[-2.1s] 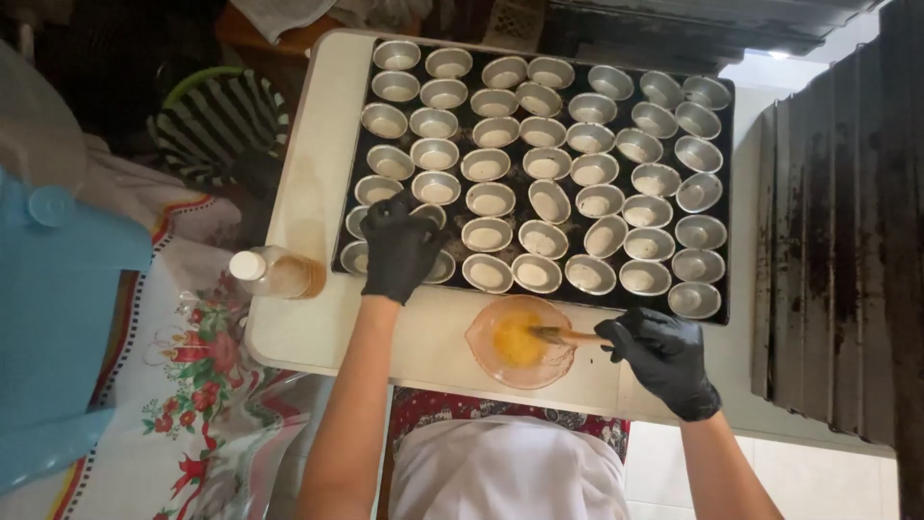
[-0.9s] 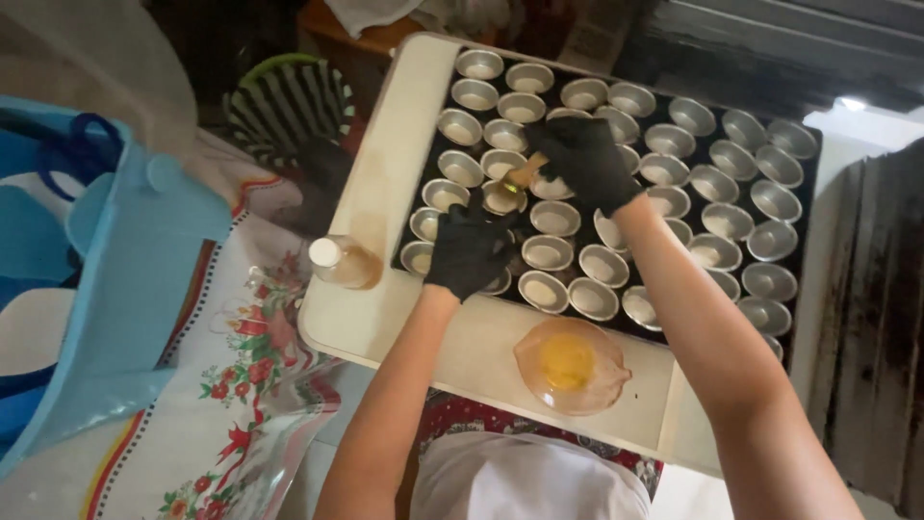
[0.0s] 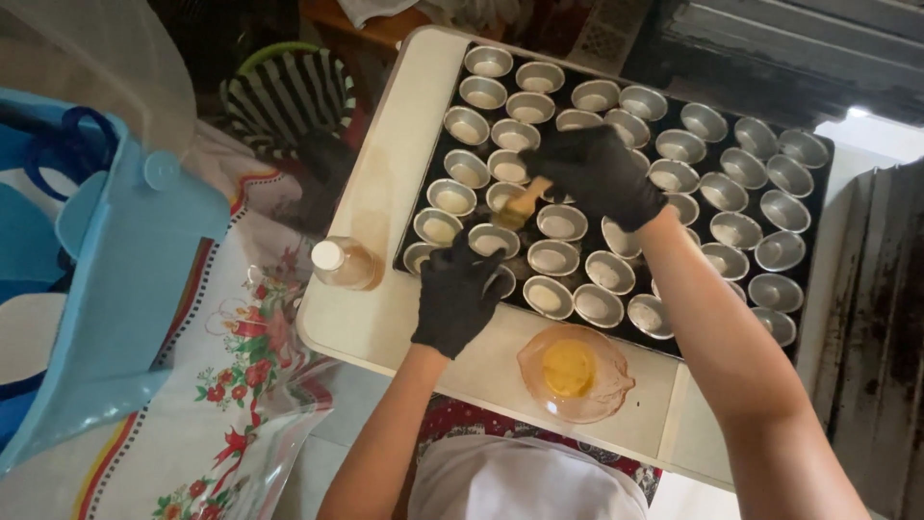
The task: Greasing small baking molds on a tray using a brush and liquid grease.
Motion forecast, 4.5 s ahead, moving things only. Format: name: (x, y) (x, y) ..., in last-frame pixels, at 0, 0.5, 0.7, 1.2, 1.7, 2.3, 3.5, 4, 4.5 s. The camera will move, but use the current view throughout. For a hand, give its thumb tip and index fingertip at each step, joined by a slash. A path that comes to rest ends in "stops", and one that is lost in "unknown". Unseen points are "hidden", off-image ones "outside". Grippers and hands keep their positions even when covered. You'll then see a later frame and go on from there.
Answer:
wooden pastry brush: (528, 198) (504, 235) (501, 236) (508, 234) (491, 277) (586, 275) (555, 287) (566, 237) (562, 251)
left hand: (504, 279)/(504, 254) (506, 287)/(513, 257) (507, 289)/(512, 261) (501, 318)/(511, 285) (503, 327)/(509, 298) (554, 336)/(559, 311) (570, 344)/(565, 307) (569, 315)/(571, 270) (581, 314)/(589, 268)
right hand: (531, 162)/(532, 161) (479, 219)/(483, 208) (476, 219)/(478, 212) (510, 203)/(514, 202) (475, 261)/(489, 259) (601, 247)/(604, 254) (549, 293)/(558, 299) (574, 219)/(575, 219) (554, 241)/(561, 239)

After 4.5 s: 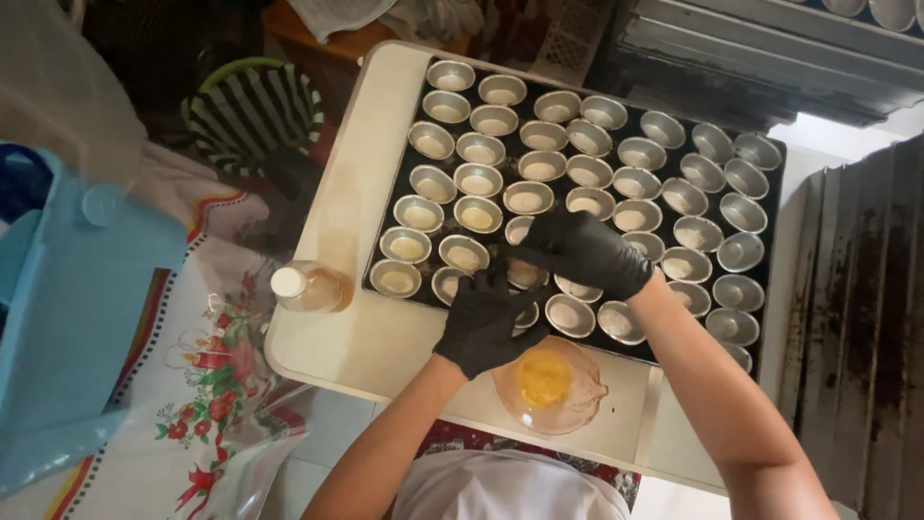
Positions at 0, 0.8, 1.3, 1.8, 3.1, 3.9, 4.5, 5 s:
wooden pastry brush: (528, 266) (542, 229) (548, 217) (536, 188) (553, 137) (571, 92) (581, 62) (572, 68)
left hand: (550, 328)/(556, 281) (549, 289)/(549, 258) (546, 271)/(546, 249) (545, 245)/(537, 218) (559, 191)/(562, 172) (566, 172)/(564, 141) (570, 157)/(556, 144) (582, 136)/(572, 117)
right hand: (520, 256)/(527, 253) (534, 211)/(536, 208) (555, 210)/(539, 193) (530, 168)/(538, 164) (570, 128)/(554, 112) (587, 64)/(581, 62) (590, 42)/(602, 23) (583, 50)/(581, 36)

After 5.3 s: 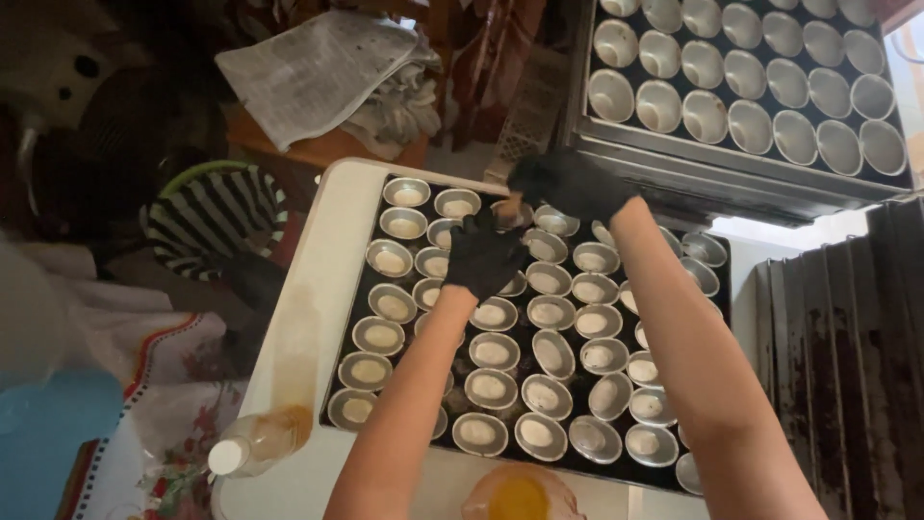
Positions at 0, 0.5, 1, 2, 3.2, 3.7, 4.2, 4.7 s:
wooden pastry brush: (511, 207) (574, 203) (616, 372) outside (621, 467) (564, 465) (565, 472) (577, 422)
left hand: (528, 250)/(522, 232) (573, 274)/(569, 251) (492, 323)/(501, 294) outside/(453, 509) outside/(546, 498) outside/(561, 478) (571, 517)/(563, 473) (561, 480)/(571, 431)
right hand: (511, 184)/(513, 184) (584, 172)/(582, 162) (685, 341)/(691, 354) outside (694, 446)/(703, 463) (579, 459)/(575, 443) (581, 469)/(583, 468) (590, 410)/(572, 391)

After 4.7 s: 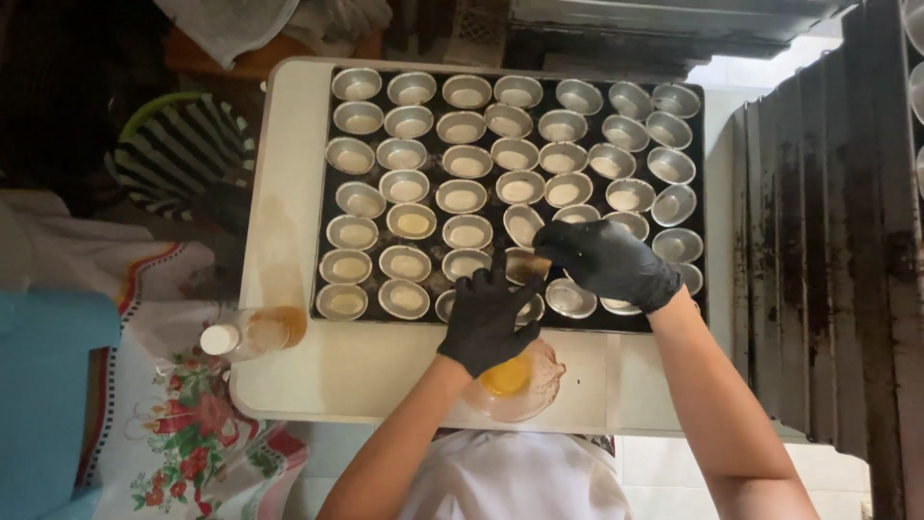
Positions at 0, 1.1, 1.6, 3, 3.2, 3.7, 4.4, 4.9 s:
wooden pastry brush: (539, 266) (536, 219) (557, 183) (529, 139) (526, 139) (527, 80) (534, 45) (517, 62)
left hand: (535, 327)/(540, 283) (526, 290)/(544, 246) (525, 262)/(543, 214) (519, 208)/(530, 173) (519, 208)/(528, 172) (515, 171)/(527, 131) (521, 150)/(535, 107) (531, 140)/(533, 107)
right hand: (551, 254)/(530, 237) (544, 205)/(531, 194) (582, 166)/(577, 156) (530, 126)/(523, 103) (532, 133)/(515, 111) (532, 56)/(527, 39) (544, 23)/(540, 10) (517, 15)/(510, 11)

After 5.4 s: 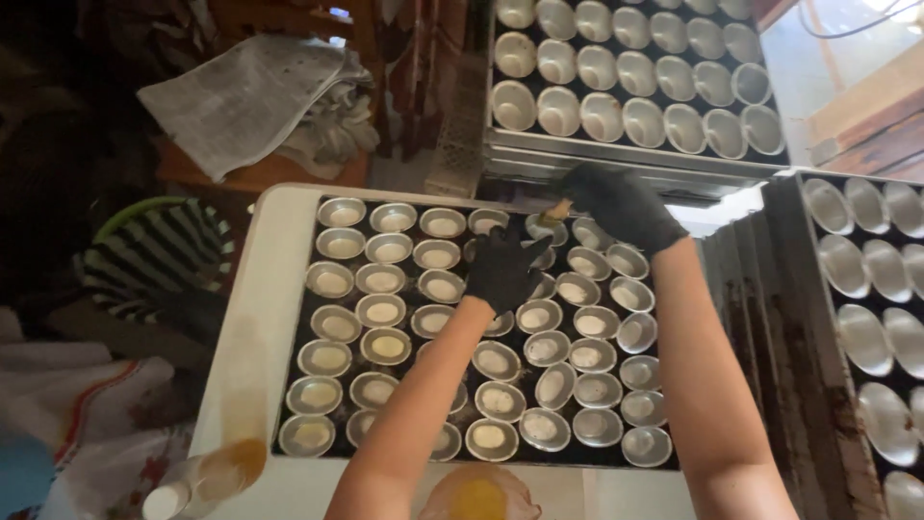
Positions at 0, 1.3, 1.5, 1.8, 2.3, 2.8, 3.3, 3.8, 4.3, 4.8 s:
wooden pastry brush: (557, 211) (557, 237) (545, 248) (551, 238) (564, 263) (552, 285) (575, 297) (558, 319) (587, 327) (569, 356)
left hand: (536, 275)/(549, 244) (540, 296)/(549, 266) (543, 301)/(548, 271) (544, 302)/(549, 273) (547, 336)/(551, 303) (545, 338)/(551, 310) (561, 370)/(566, 337) (556, 366)/(560, 341) (563, 398)/(573, 359) (577, 407)/(568, 378)
right hand: (560, 190)/(558, 168) (565, 221)/(559, 204) (548, 240)/(542, 216) (557, 222)/(549, 207) (563, 240)/(558, 221) (557, 265)/(547, 254) (596, 283)/(588, 272) (563, 307)/(559, 300) (601, 317)/(592, 298) (579, 344)/(570, 334)

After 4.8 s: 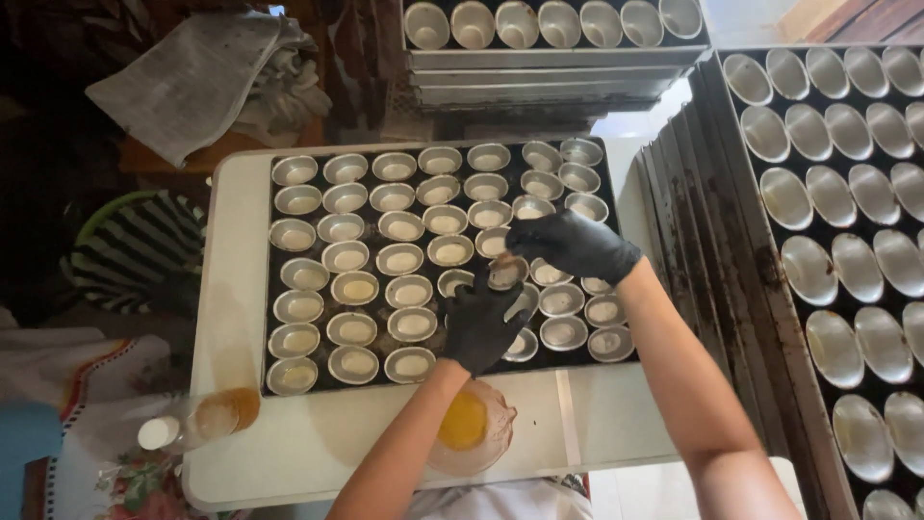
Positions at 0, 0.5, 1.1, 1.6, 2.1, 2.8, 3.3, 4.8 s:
wooden pastry brush: (505, 261) (531, 257) (523, 302) (521, 302) (534, 301) (567, 305) (492, 395) (562, 343)
left hand: (528, 314)/(519, 290) (511, 324)/(516, 291) (530, 351)/(521, 317) (536, 345)/(524, 315) (531, 356)/(527, 320) (491, 371)/(512, 319) (395, 391)/(341, 340) (461, 388)/(464, 380)
right hand: (513, 248)/(504, 241) (559, 248)/(549, 232) (536, 293)/(532, 280) (536, 294)/(530, 285) (527, 295)/(519, 289) (613, 277)/(613, 272) (518, 363)/(516, 361) (608, 325)/(608, 317)

